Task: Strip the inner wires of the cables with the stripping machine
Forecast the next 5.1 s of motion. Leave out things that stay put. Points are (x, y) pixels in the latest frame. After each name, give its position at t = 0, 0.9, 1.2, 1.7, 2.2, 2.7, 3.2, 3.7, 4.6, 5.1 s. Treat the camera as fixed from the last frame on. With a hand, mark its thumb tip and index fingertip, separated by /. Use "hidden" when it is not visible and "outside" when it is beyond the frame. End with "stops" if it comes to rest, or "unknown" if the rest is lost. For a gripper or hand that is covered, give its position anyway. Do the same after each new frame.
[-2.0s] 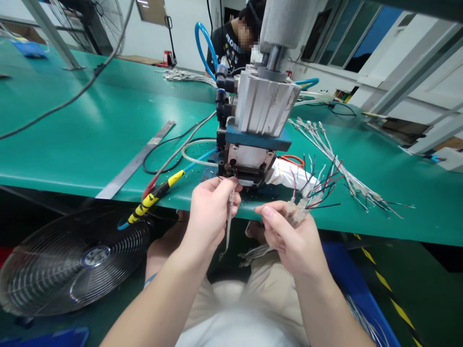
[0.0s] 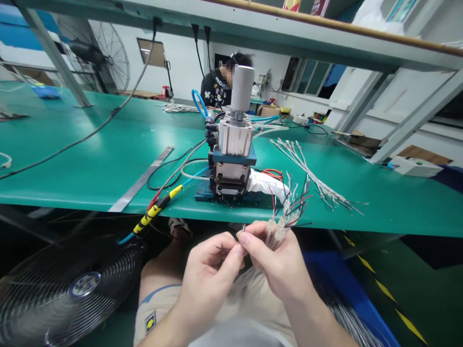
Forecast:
bundle of grey cables with coloured wires: (277, 233) (261, 251) (272, 252) (286, 242) (285, 238) (279, 238) (277, 237) (298, 226) (286, 230) (294, 238)
grey cable with clear connector: (237, 253) (209, 247) (208, 238) (201, 247) (202, 253) (202, 248) (199, 253) (193, 253) (205, 245) (193, 253)
grey cable with clear connector: hidden hidden (244, 248) (239, 247) (241, 251) (236, 256) (240, 252) (234, 249) (240, 258) (236, 260)
left hand: (244, 244)/(241, 265) (253, 247)/(252, 241) (252, 247)/(244, 248) (239, 241)/(238, 240) (243, 247)/(244, 248) (238, 246)/(238, 243) (244, 248)/(243, 250) (237, 246)/(235, 249) (244, 246)/(243, 247) (241, 249)/(240, 249)
right hand: (239, 234)/(243, 240) (239, 263)/(247, 267) (245, 252)/(239, 267) (254, 231)/(246, 230) (245, 235)/(247, 241) (249, 229)/(243, 234) (242, 246)/(244, 248) (264, 218)/(263, 219) (250, 223)/(248, 228) (256, 236)/(252, 233)

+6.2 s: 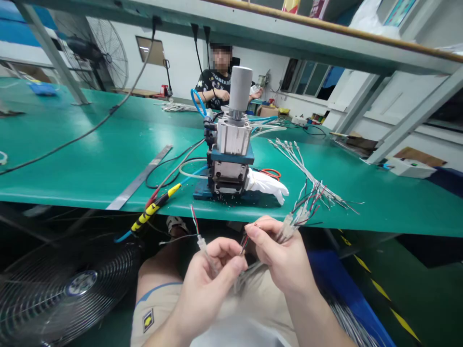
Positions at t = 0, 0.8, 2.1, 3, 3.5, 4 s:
bundle of grey cables with coloured wires: (287, 229) (283, 227) (282, 225) (275, 223) (270, 223) (275, 219)
grey cable with clear connector: (203, 248) (206, 241) (194, 253) (203, 250) (208, 250) (197, 245)
grey cable with clear connector: (239, 260) (240, 250) (238, 248) (236, 251) (236, 253) (233, 248)
left hand: (246, 254)/(243, 252) (242, 239)/(244, 252) (237, 236)/(240, 246) (236, 245)/(233, 264) (236, 245)/(234, 265) (235, 240)/(234, 261)
right hand: (248, 228)/(248, 235) (245, 228)/(245, 233) (241, 227)/(246, 235) (239, 232)/(233, 243) (237, 230)/(240, 239) (246, 218)/(239, 226)

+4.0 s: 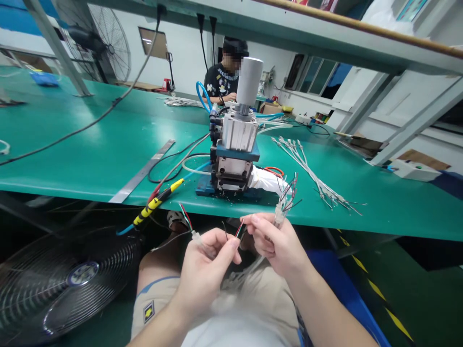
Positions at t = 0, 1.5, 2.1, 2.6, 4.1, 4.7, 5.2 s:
bundle of grey cables with coloured wires: (279, 217) (268, 210) (272, 213) (274, 213) (268, 212) stops
left hand: (238, 237)/(236, 257) (235, 234)/(233, 253) (241, 229)/(239, 250) (239, 229)/(239, 247) (235, 229)/(236, 245) (238, 229)/(241, 245) (239, 229)/(240, 250)
right hand: (249, 215)/(241, 223) (238, 216)/(247, 225) (244, 215)/(240, 222) (241, 215)/(245, 224) (235, 215)/(240, 221) (235, 212)/(238, 222) (234, 218)/(235, 227)

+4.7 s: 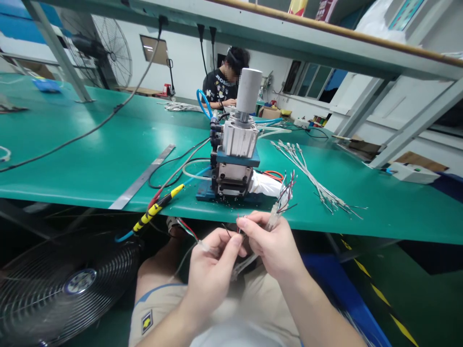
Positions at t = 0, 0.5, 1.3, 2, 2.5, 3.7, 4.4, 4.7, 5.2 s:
bundle of grey cables with coloured wires: (273, 220) (272, 220) (269, 220) (268, 216) (260, 205) (274, 210) (265, 212) (264, 217) (267, 219)
grey cable with clear connector: (203, 246) (202, 243) (202, 242) (211, 247) (203, 228) (198, 196) stops
grey cable with clear connector: (237, 246) (238, 247) (238, 247) (236, 241) (230, 229) (223, 208) stops
left hand: (240, 235)/(243, 252) (241, 236)/(242, 258) (241, 238)/(240, 260) (238, 232)/(239, 253) (232, 218)/(237, 238) (224, 189)/(230, 199) stops
right hand: (237, 219)/(240, 228) (236, 225)/(237, 233) (235, 224)/(237, 237) (236, 217)/(241, 230) (232, 205)/(231, 216) (250, 210)/(246, 216) (239, 217)/(237, 195) (238, 220)/(234, 202) (240, 223)/(237, 207)

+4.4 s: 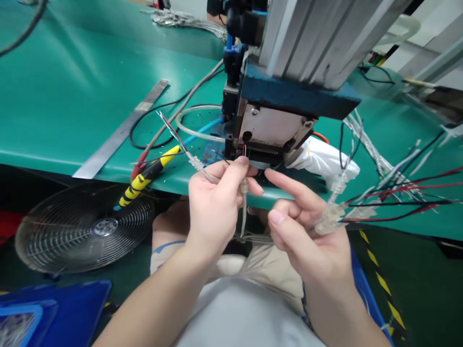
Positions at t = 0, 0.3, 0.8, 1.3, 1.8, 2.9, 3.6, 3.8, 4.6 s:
bundle of grey cables with coloured wires: (330, 216) (328, 225) (329, 226) (328, 229) (324, 229) (323, 230) (322, 230) (322, 230) (325, 234)
right hand: (271, 211)/(270, 173) (269, 215)/(265, 186) (271, 220)/(267, 193) (269, 221)/(260, 201) (267, 223)/(258, 205) (264, 222)/(257, 205) (264, 222)/(257, 207) (265, 223)/(258, 206) (265, 227)/(255, 212)

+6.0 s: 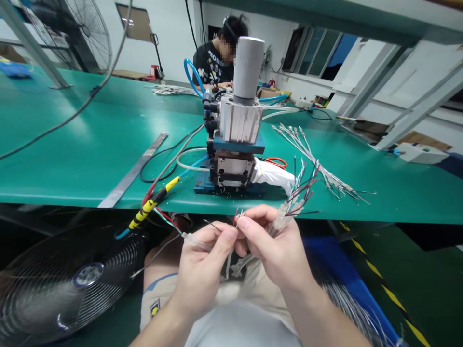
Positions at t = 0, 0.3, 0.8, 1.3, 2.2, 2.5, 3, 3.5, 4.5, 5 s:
bundle of grey cables with coloured wires: (281, 221) (284, 222) (291, 223) (288, 226) (285, 231) (277, 227) (259, 241) (284, 231) (283, 212) (278, 219)
grey cable with clear connector: (191, 240) (190, 243) (202, 238) (207, 236) (232, 253) (188, 232) (199, 231) (173, 234) (194, 242) (196, 240)
grey cable with clear connector: (232, 246) (233, 248) (242, 249) (240, 246) (242, 251) (195, 228) (208, 231) (181, 232) (204, 243) (207, 240)
grey cable with clear connector: hidden hidden hidden hidden hidden hidden (240, 234) (208, 235) (233, 237) (234, 240)
left hand: (233, 226)/(239, 250) (236, 227)/(243, 243) (246, 244)/(253, 245) (250, 244)/(248, 264) (260, 254)/(252, 277) (221, 217)/(231, 220) (247, 230)/(247, 232) (209, 214)/(219, 216) (238, 235)/(233, 238) (241, 229)/(243, 238)
right hand: (238, 218)/(241, 226) (243, 219)/(244, 228) (248, 221)/(250, 230) (245, 228)/(245, 226) (242, 229)/(245, 237) (251, 234)/(250, 233) (236, 244)/(232, 245) (271, 214)/(257, 226) (245, 208)/(245, 214) (236, 220)/(239, 228)

